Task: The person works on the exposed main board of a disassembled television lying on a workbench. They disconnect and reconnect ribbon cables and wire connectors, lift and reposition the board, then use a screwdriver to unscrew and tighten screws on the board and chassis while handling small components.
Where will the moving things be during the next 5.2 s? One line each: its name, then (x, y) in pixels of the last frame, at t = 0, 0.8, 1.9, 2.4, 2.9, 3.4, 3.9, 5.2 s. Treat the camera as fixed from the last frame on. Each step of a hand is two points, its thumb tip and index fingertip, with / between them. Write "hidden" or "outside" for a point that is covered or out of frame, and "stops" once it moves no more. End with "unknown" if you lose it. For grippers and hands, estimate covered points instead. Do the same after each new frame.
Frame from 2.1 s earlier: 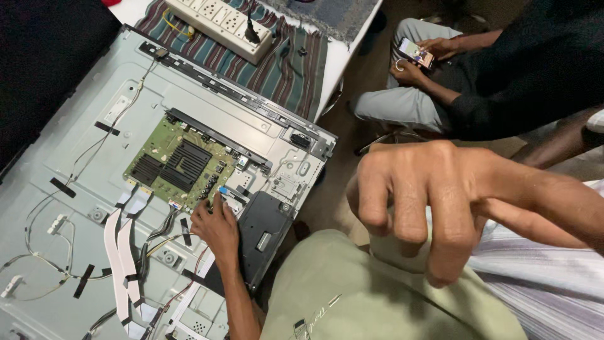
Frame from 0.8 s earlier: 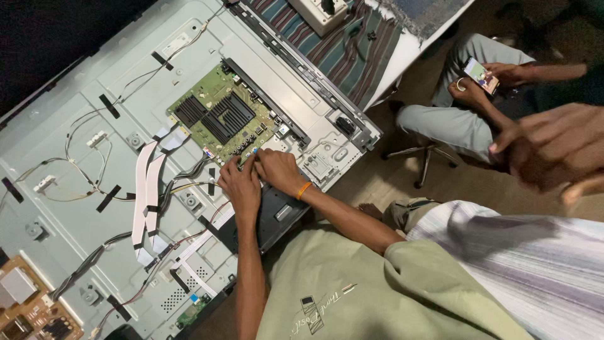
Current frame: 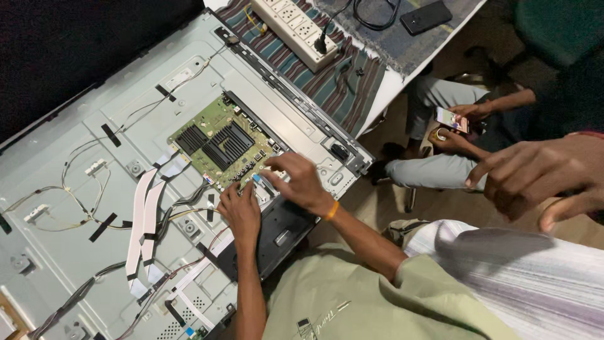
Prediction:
right hand: (266, 176)/(271, 168) (449, 209)/(524, 212) (259, 185)/(265, 181) (259, 180)/(266, 178) (262, 181)/(267, 179) (260, 182)/(263, 175) (255, 184)/(262, 178) (256, 178)/(264, 177)

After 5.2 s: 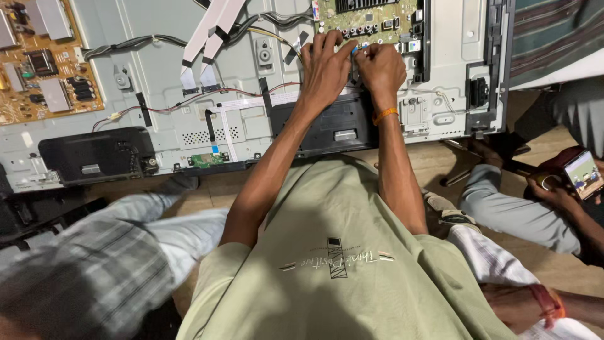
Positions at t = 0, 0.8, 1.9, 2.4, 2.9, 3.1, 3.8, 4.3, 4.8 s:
short ribbon cable with blue tab: (365, 47) (377, 54) hidden hidden (369, 45) (369, 45) (369, 45) (369, 45) (378, 33)
left hand: (346, 61)/(353, 41) (351, 59)/(363, 37) (358, 47)/(374, 21) (360, 46)/(372, 21) (333, 108)/(329, 92) (291, 132)/(285, 120) (286, 132)/(281, 123) (338, 93)/(336, 76) (366, 52)/(367, 25)
right hand: (358, 52)/(366, 57) (383, 55)/(382, 50) (383, 26)/(392, 29) (388, 23)/(396, 28) (388, 28)/(394, 33) (388, 31)/(394, 32) (387, 31)/(393, 29) (374, 59)/(380, 44) (384, 38)/(386, 30)

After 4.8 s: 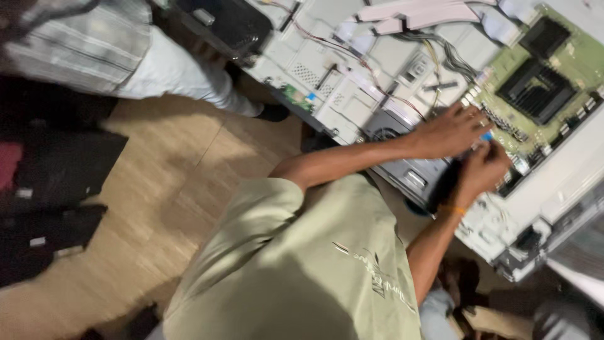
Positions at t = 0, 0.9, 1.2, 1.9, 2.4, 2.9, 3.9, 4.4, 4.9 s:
left hand: (468, 142)/(487, 126) (471, 139)/(500, 122) (470, 139)/(498, 122) (471, 139)/(495, 127) (456, 141)/(487, 123) (449, 143)/(483, 134) (467, 141)/(485, 136) (475, 134)/(502, 125) (477, 133)/(501, 123)
right hand: (485, 145)/(491, 142) (492, 136)/(493, 148) (491, 138)/(492, 147) (494, 137)/(492, 146) (486, 144)/(485, 150) (480, 145)/(478, 150) (481, 132)/(481, 153) (498, 124)/(492, 135) (498, 124)/(509, 127)

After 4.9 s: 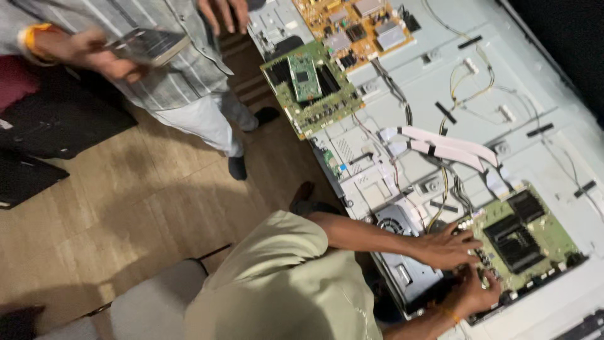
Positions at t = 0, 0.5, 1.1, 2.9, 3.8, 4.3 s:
left hand: (455, 263)/(476, 263) (454, 267)/(467, 264) (441, 283)/(455, 281) (437, 236)/(439, 236) (426, 237)/(446, 241) (427, 241)/(443, 240)
right hand: (472, 263)/(480, 269) (469, 268)/(483, 275) (478, 286)/(477, 287) outside (449, 259)/(471, 262) (436, 249)/(442, 253)

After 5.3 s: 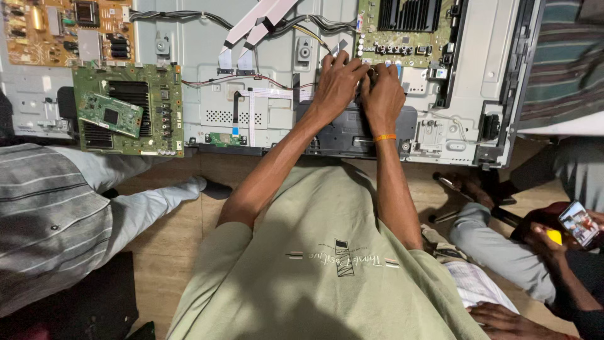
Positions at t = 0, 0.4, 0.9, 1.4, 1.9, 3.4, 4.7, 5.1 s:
black wire harness: (323, 23) (323, 23) (323, 23) (298, 21) (298, 20) (298, 19) (325, 23) (325, 23)
wide white ribbon cable: (275, 15) (275, 15) (275, 15) (275, 15) (275, 15) (275, 15) (281, 4) (261, 20)
left hand: (355, 79)/(366, 67) (355, 81)/(363, 70) (347, 33)/(347, 17) (367, 16)/(349, 26) (366, 16)/(353, 25) (356, 22)/(348, 25) outside outside
right hand: (367, 75)/(375, 73) (366, 78)/(372, 78) (363, 78)/(368, 74) (361, 77)/(366, 72) (364, 78)/(370, 72) (366, 73)/(373, 67) outside outside

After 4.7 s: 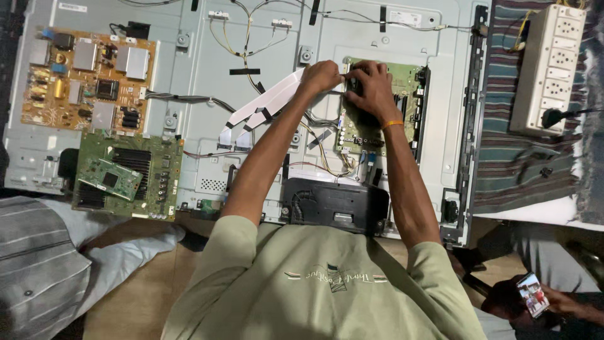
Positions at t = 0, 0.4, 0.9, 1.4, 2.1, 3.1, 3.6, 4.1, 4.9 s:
wide white ribbon cable: (277, 104) (261, 116) (255, 118) (256, 115) (267, 107) stops
left hand: (347, 80)/(338, 79) (348, 83)/(336, 85) (348, 83)/(337, 87) (347, 77)/(336, 86) (342, 73)/(350, 51) (347, 72)/(348, 56) (351, 71)/(346, 63) (345, 68)/(347, 68) (347, 69)/(346, 68)
right hand: (343, 94)/(342, 70) (343, 94)/(343, 75) (340, 95)/(343, 74) (345, 90)/(346, 70) (336, 72)/(338, 53) (339, 69)/(341, 55) stops

